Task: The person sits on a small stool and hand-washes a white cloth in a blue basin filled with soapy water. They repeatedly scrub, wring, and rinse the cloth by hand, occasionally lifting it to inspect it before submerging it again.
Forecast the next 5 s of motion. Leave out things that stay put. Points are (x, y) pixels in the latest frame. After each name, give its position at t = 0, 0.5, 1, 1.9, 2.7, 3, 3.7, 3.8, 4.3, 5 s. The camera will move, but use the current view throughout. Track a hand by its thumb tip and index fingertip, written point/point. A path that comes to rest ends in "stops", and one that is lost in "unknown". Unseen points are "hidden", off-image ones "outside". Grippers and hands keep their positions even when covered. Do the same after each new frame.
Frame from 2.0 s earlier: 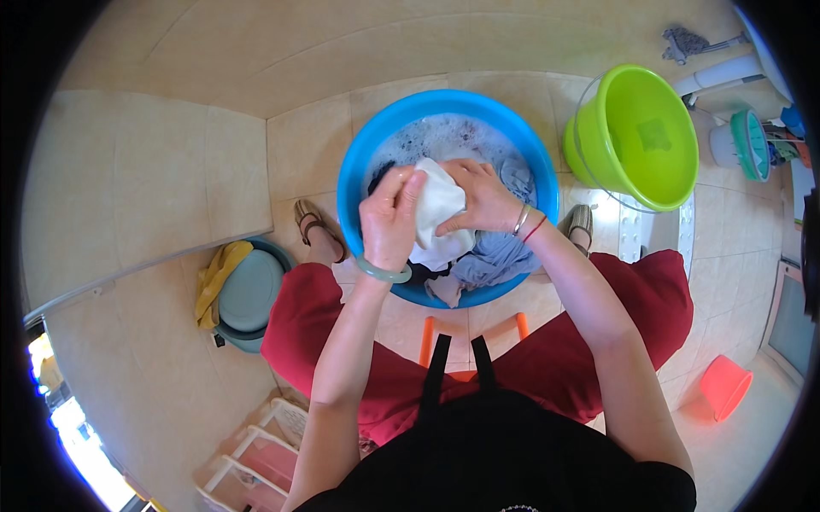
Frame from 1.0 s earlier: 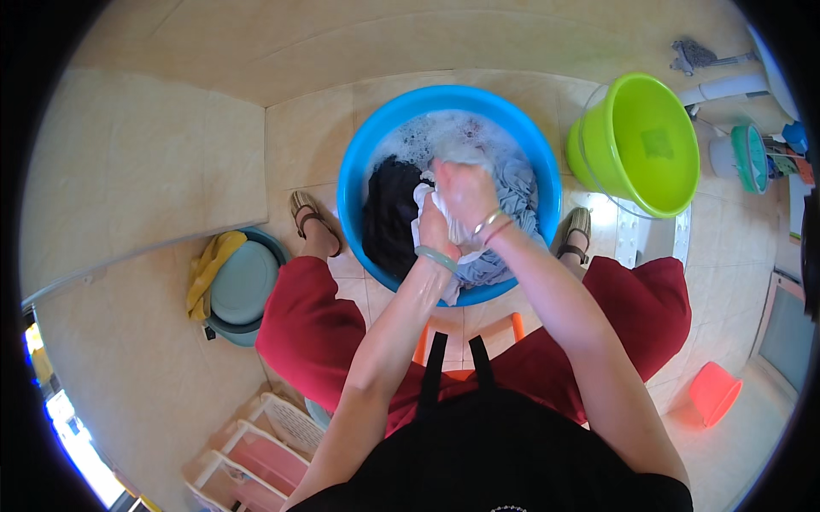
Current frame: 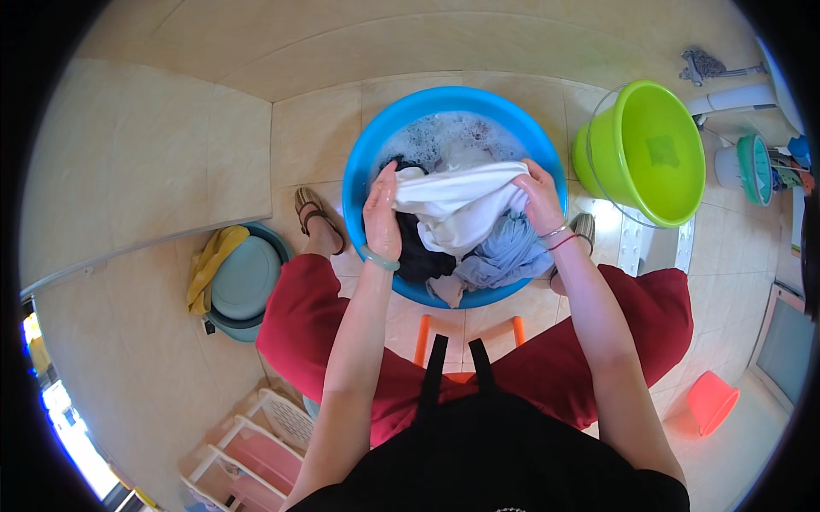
white cloth: (459, 202) (466, 204) (465, 198) (445, 191) (458, 193) (463, 195) (462, 214) (454, 208) (468, 194) (464, 196)
left hand: (387, 173)/(399, 168) (432, 173)/(462, 187) (429, 196)/(448, 198) (384, 187)/(383, 164) (438, 191)/(452, 193) (446, 205)/(455, 199) (426, 190)/(452, 184) (405, 191)/(429, 181) (434, 197)/(445, 209) (452, 202)/(432, 156)
right hand: (512, 178)/(508, 174) (415, 251)/(416, 240) (417, 220)/(430, 221) (490, 191)/(493, 164) (453, 181)/(459, 194) (455, 182)/(460, 194) (475, 178)/(469, 180) (457, 207)/(452, 200) (429, 224)/(437, 229) (499, 186)/(497, 181)

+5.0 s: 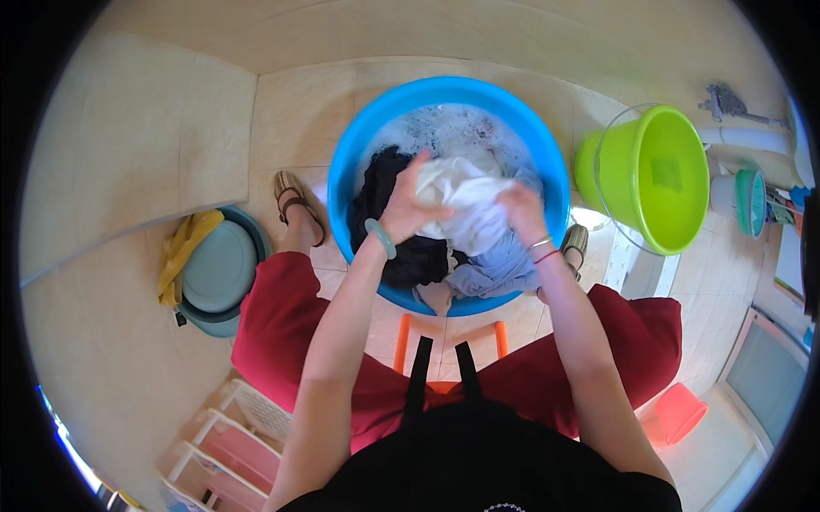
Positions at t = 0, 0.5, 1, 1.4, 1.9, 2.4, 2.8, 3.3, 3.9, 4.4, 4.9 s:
white cloth: (464, 202) (446, 168) (466, 194) (449, 177) (462, 165) (458, 184) (443, 162) (438, 150) (453, 154) (444, 162) (446, 180)
left hand: (452, 209)/(433, 155) (432, 154)/(402, 128) (444, 168)/(437, 163) (431, 135)/(435, 129) (428, 138)/(462, 145) (433, 154)/(442, 157) (439, 166)/(428, 152) (421, 131)/(439, 130) (436, 156)/(449, 148) (425, 150)/(412, 121) (434, 149)/(437, 151)
right hand: (502, 194)/(500, 188) (459, 149)/(473, 116) (461, 161)/(466, 148) (447, 162)/(447, 156) (411, 201)/(424, 198) (466, 146)/(469, 149) (452, 172)/(450, 149) (431, 186)/(432, 177) (406, 171)/(420, 175) (460, 163)/(452, 136) (452, 142)/(447, 139)

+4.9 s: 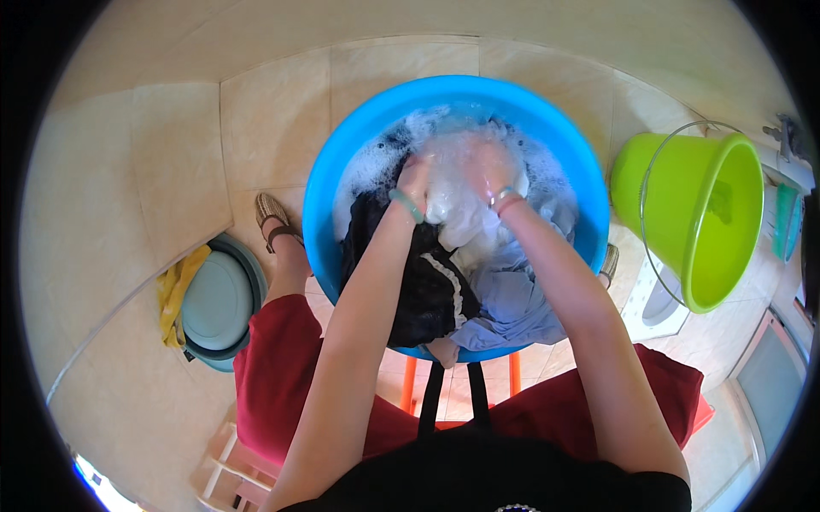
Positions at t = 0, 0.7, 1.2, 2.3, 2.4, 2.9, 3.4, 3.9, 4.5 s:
white cloth: (455, 195) (467, 214) (446, 172) (458, 226) (463, 223) (459, 198) (458, 187) (454, 210) (464, 212)
left hand: (438, 154)/(442, 153) (410, 188)/(445, 196) (432, 166)/(402, 143) (415, 178)/(455, 189) (416, 178)/(454, 190) (413, 177)/(420, 171) (443, 179)/(440, 166) (435, 168)/(458, 159) (438, 195)/(462, 189)
right hand: (461, 148)/(454, 143) (400, 250)/(411, 253) (473, 177)/(477, 142) (391, 284)/(403, 279) (394, 276)/(405, 276) (497, 167)/(505, 155) (466, 169)/(471, 153) (416, 286)/(414, 275) (411, 270)/(426, 275)

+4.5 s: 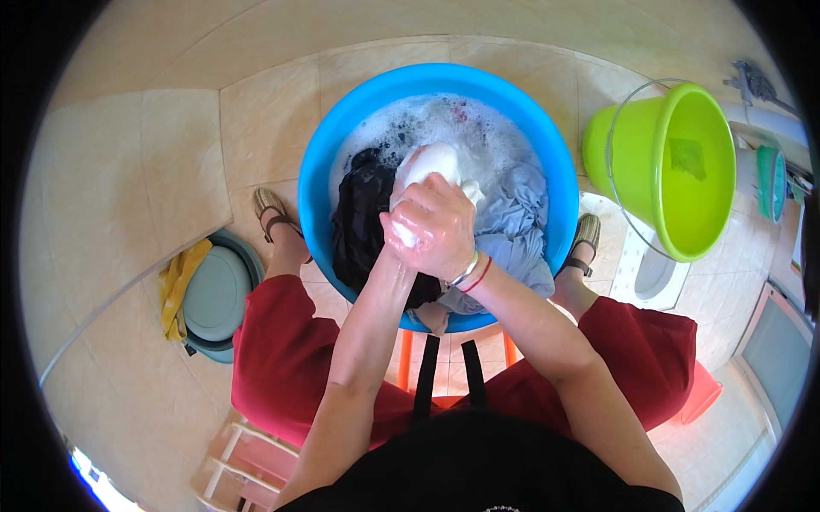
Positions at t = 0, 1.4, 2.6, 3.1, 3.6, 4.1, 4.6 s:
white cloth: (436, 173) (426, 185) (438, 226) (451, 207) (450, 207) (463, 229) (457, 258)
left hand: (414, 164)/(434, 157) (409, 143)/(423, 129) (356, 191)/(388, 182) (357, 199)/(343, 178) (443, 218)/(453, 217) (440, 235)/(448, 209) (406, 185)/(431, 189)
right hand: (391, 222)/(404, 224) (413, 239)/(398, 233) (497, 186)/(492, 186) (552, 192)/(544, 164) (502, 219)/(504, 171) (530, 196)/(523, 193) (491, 283)/(491, 270)

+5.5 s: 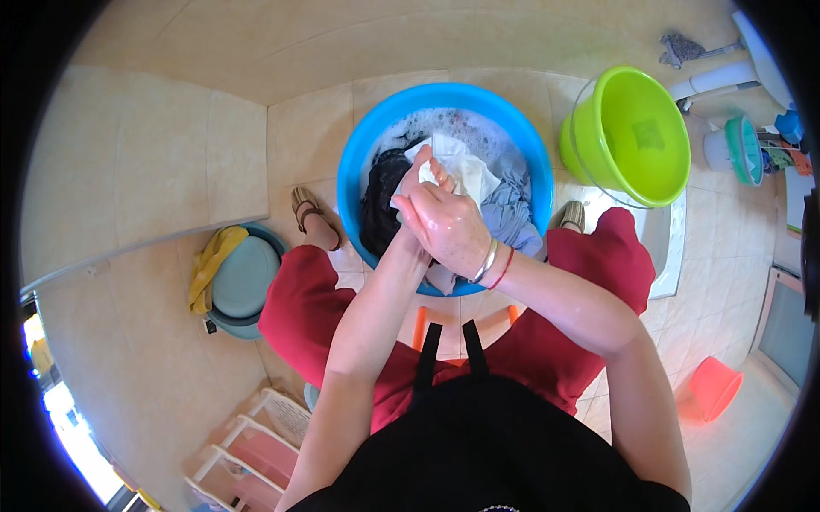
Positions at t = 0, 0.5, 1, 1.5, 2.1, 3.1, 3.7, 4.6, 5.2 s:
white cloth: (459, 174) (443, 165) (465, 163) (473, 167) (450, 161) (458, 176) (452, 167) (464, 166) (458, 176)
left hand: (427, 161)/(442, 169) (437, 160)/(455, 158) (432, 150)/(461, 143) (465, 156)/(453, 135) (433, 155)/(430, 158) (422, 127)/(438, 152) (436, 147)/(452, 154) (437, 152)/(451, 154) (454, 156)/(474, 154)
right hand: (415, 179)/(424, 180) (443, 157)/(446, 155) (475, 196)/(485, 178) (497, 144)/(489, 150) (486, 129)/(481, 132) (426, 211)/(430, 195) (435, 160)/(448, 157) (428, 163)/(440, 171) (456, 143)/(465, 149)

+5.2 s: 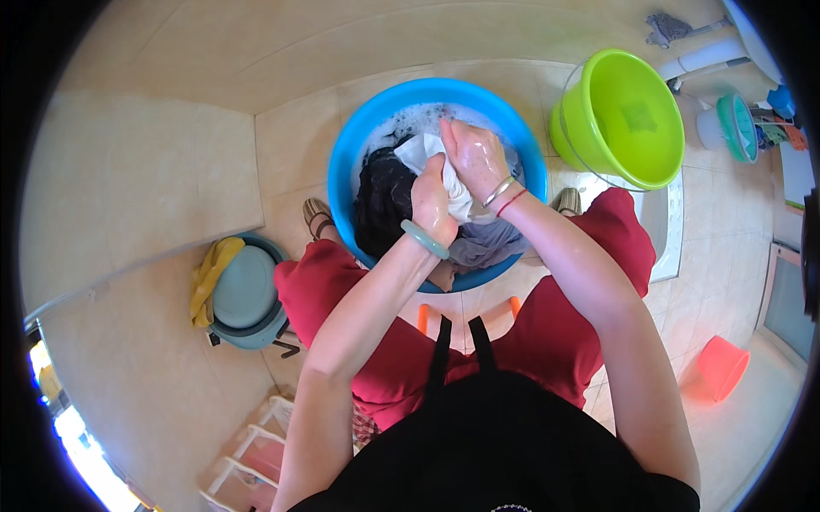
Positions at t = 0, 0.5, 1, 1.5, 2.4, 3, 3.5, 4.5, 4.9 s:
white cloth: (442, 173) (441, 176) (430, 173) (423, 163) (435, 160) (447, 167) (448, 166) (436, 163) (432, 169)
left hand: (437, 153)/(456, 149) (434, 156)/(454, 152) (428, 157)/(443, 155) (415, 156)/(429, 158) (420, 156)/(438, 158) (404, 165)/(419, 169) (413, 155)/(432, 149) (421, 159)/(437, 156) (347, 141)/(386, 142)
right hand: (437, 139)/(447, 145) (434, 137)/(444, 146) (420, 152)/(435, 161) (405, 175)/(420, 182) (403, 179)/(419, 183) (394, 183)/(412, 189) (401, 182)/(415, 186) (403, 173)/(419, 174) (462, 126)/(453, 136)

